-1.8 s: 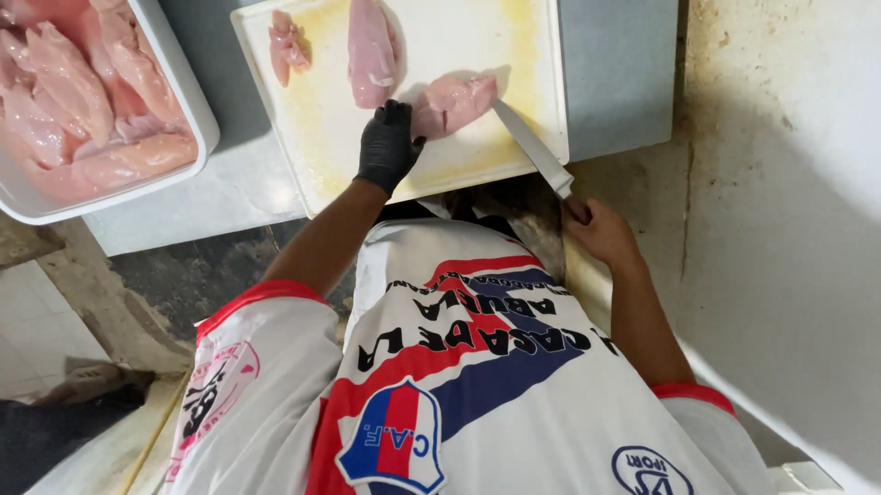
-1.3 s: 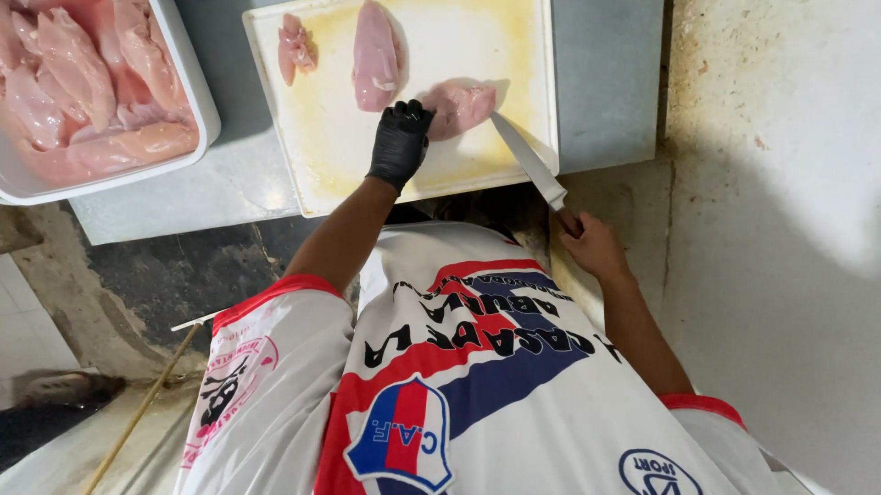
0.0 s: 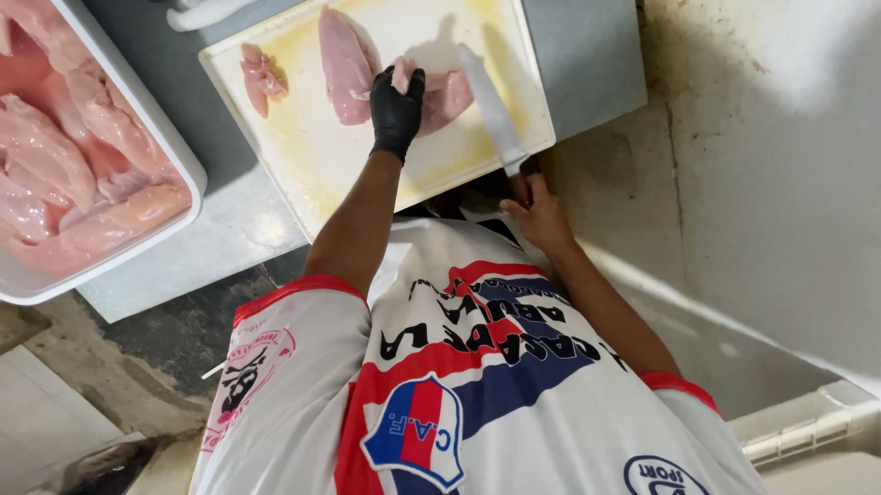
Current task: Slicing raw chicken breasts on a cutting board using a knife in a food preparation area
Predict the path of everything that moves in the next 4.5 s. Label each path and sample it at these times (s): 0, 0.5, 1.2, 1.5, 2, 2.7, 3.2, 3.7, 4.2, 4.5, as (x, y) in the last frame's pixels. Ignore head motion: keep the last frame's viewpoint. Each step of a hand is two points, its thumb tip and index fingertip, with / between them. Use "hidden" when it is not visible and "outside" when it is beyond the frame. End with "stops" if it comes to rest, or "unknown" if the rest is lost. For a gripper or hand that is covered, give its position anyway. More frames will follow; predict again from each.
large kitchen knife with brown handle: (501, 131) (434, 149) (402, 173) (374, 165) (368, 149) (447, 108) (530, 115) (489, 146) (477, 138) (471, 147)
broad raw chicken breast: (438, 103) (398, 129) (353, 148) (335, 159) (314, 156) stops
small raw chicken tenderloin: (402, 76) (353, 114) (294, 133) (271, 150) (215, 140) (350, 149) (462, 77) (455, 98) (461, 97) (462, 96)
left hand: (419, 70)/(410, 72) (372, 106)/(378, 118) (315, 119)/(315, 145) (293, 135)/(293, 162) (227, 145)/(214, 124) (349, 158)/(350, 150) (471, 118)/(475, 69) (450, 137)/(445, 123) (469, 108)/(470, 58) (466, 107)/(470, 60)
right hand: (506, 200)/(524, 195) (455, 198)/(476, 199) (427, 218)/(446, 216) (407, 210)/(427, 208) (397, 201)/(417, 183) (477, 168)/(500, 159) (533, 175)/(535, 177) (500, 192)/(492, 213) (483, 179)/(479, 201) (478, 189)/(472, 207)

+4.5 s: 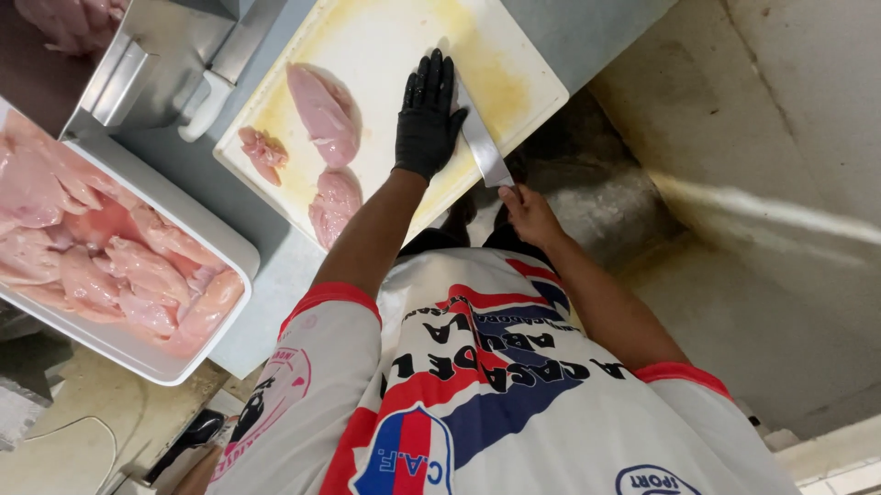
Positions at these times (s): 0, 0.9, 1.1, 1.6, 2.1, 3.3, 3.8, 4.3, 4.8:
large kitchen knife with brown handle: (482, 144) (496, 183) (510, 198) (495, 158) (484, 179) (539, 139) (534, 133) (521, 134) (540, 154)
broad raw chicken breast: (335, 206) (335, 206) (335, 206) (335, 206) (335, 206) hidden (345, 210) (376, 201) (468, 141)
small raw chicken tenderloin: (454, 97) (457, 91) (454, 111) (446, 107) (450, 103) (454, 37) (427, 49) stops
left hand: (464, 105)/(448, 58) (450, 95)/(444, 59) (427, 61)/(439, 52) (448, 114)/(448, 94) (434, 107)/(442, 86) (450, 48)/(450, 39) (348, 196)/(315, 178) (387, 205)/(375, 179) (423, 185)/(425, 185)
right hand: (502, 186)/(505, 204) (526, 225)/(525, 233) (536, 232)/(542, 237) (523, 202)/(524, 220) (512, 224)/(521, 239) (550, 195)/(548, 214) (548, 195)/(543, 213) (537, 195)/(536, 212) (554, 207)/(548, 223)

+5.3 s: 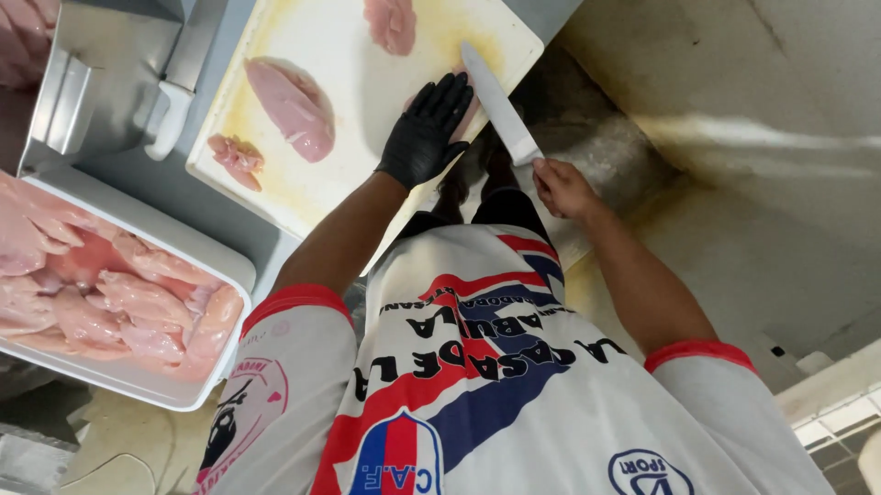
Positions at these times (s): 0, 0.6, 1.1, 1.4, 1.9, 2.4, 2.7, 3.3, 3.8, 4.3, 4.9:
large kitchen knife with brown handle: (507, 120) (486, 130) (465, 150) (465, 170) (473, 201) (521, 169) (452, 158) (482, 169) (514, 138) (500, 133) (477, 144)
thin raw chicken slice: hidden hidden hidden hidden hidden (418, 143) (393, 176) (395, 76) (392, 16) stops
left hand: (468, 146)/(471, 94) (469, 144)/(468, 92) (466, 137)/(471, 91) (465, 138)/(475, 95) (450, 102)/(481, 82) (394, 140)/(421, 142) (374, 176)/(391, 160) (382, 84)/(396, 54) (469, 143)/(472, 96) (465, 148)/(474, 99) (463, 141)/(475, 103)
right hand: (536, 157)/(539, 184) (508, 154)/(525, 180) (484, 166)/(507, 185) (486, 189)/(505, 208) (504, 222)/(506, 234) (541, 209)/(554, 219) (489, 184)/(504, 210) (514, 197)/(528, 219) (539, 175)/(537, 205) (526, 157)/(535, 189) (499, 162)/(516, 188)

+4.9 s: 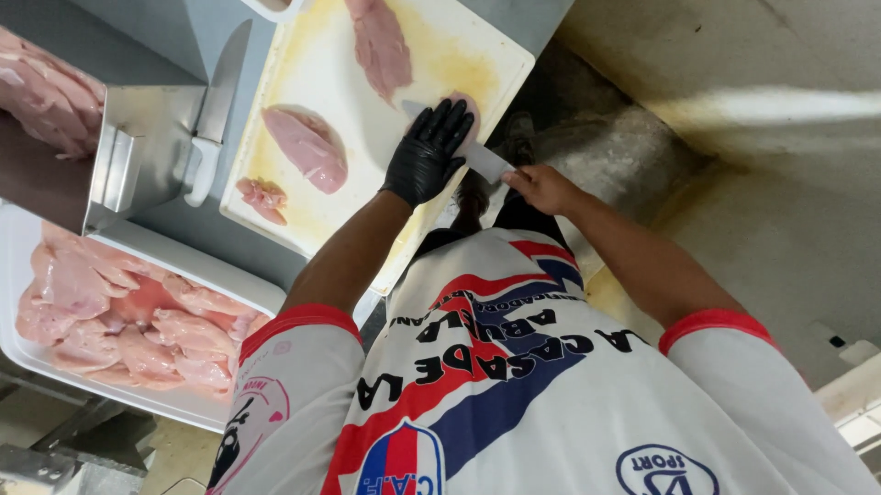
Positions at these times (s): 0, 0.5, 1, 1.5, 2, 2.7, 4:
large kitchen knife with brown handle: (479, 157) (461, 174) (475, 214) (512, 203) (508, 171) (515, 157) (484, 140)
thin raw chicken slice: hidden hidden hidden (441, 143) (390, 121) (394, 60) (381, 75)
left hand: (465, 156)/(471, 118) (465, 157)/(473, 118) (458, 136)/(470, 103) (431, 138)/(433, 138) (361, 137)/(364, 127) (377, 42)/(365, 29) (464, 160)/(472, 120)
right hand: (503, 172)/(522, 195) (476, 184)/(497, 205) (500, 226)/(507, 238) (545, 234)/(561, 237) (534, 205)/(545, 223) (541, 190)/(549, 216) (506, 173)/(514, 200)

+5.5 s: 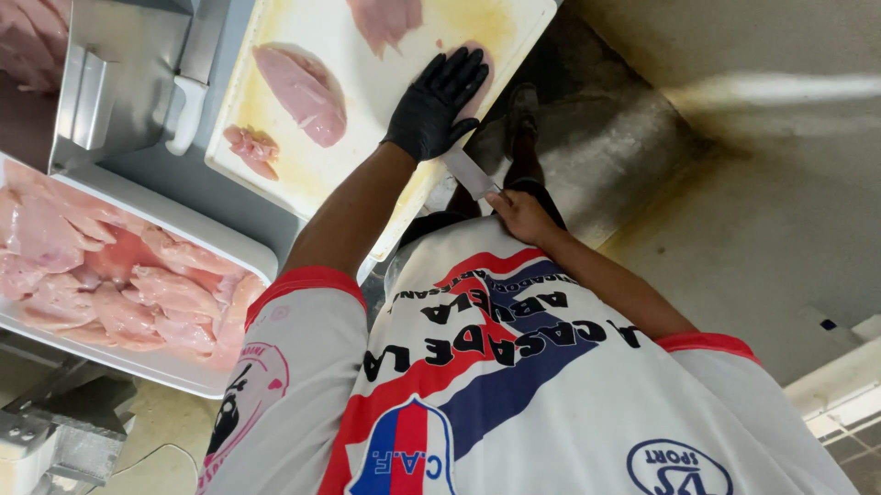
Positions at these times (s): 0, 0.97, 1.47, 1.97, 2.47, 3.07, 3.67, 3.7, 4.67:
large kitchen knife with brown handle: (468, 170) (529, 177) (452, 149) (488, 174) (448, 164) (445, 192) (445, 180) (448, 176) outside
broad raw chicken breast: (465, 94) (465, 94) (465, 94) (465, 94) (465, 94) (465, 94) (465, 94) (465, 94) (438, 101)
thin raw chicken slice: hidden (453, 85) (398, 188) (369, 224) (355, 167) (338, 184) (249, 185) (254, 181) outside
left hand: (477, 117)/(485, 68) (458, 51)/(440, 60) (375, 204)/(379, 201) (363, 225)/(361, 220) (338, 206)/(333, 205) (318, 204)/(312, 206) (232, 198)/(222, 184) (237, 194)/(230, 183) (505, 61)/(510, 48)
right hand: (488, 192)/(500, 214) (559, 210)/(575, 216) (488, 170)/(515, 190) (520, 201)/(552, 210) (492, 197)/(516, 189) (492, 218)/(511, 204) (494, 215)/(517, 198) (497, 211)/(520, 194) (614, 43)/(634, 53)

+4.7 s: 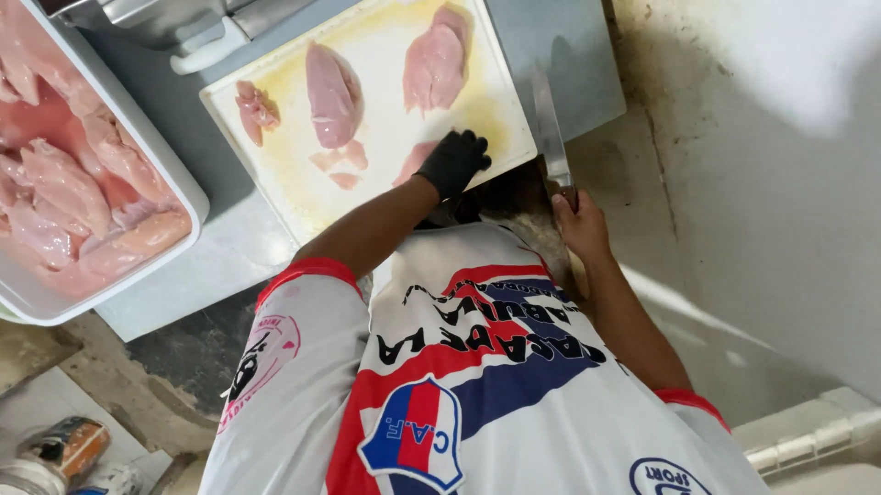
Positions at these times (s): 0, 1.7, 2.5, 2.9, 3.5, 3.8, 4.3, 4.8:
large kitchen knife with brown handle: (553, 143) (561, 115) (534, 124) (515, 163) (491, 175) (483, 189) (468, 192) (424, 178)
plump tapered raw chicken breast: (332, 95) (332, 95) (332, 95) (332, 95) (322, 94) (366, 153) (383, 149) (385, 144)
small chicken trimmings: (341, 164) (341, 164) (269, 125) (227, 103) stops
left hand: (483, 163)/(491, 157) (265, 15)/(246, 19) (305, 147)/(302, 142) (227, 111)/(224, 101) (318, 80)/(317, 64) (368, 138)/(381, 115) (368, 166)/(367, 131) (376, 133)/(370, 132)
right hand: (556, 194)/(564, 207) (577, 153)/(589, 167) (552, 169)/(563, 182) (525, 207)/(535, 218) (490, 227)/(499, 240) (482, 241)/(491, 250) (457, 247)/(472, 234) (433, 226)/(451, 224)

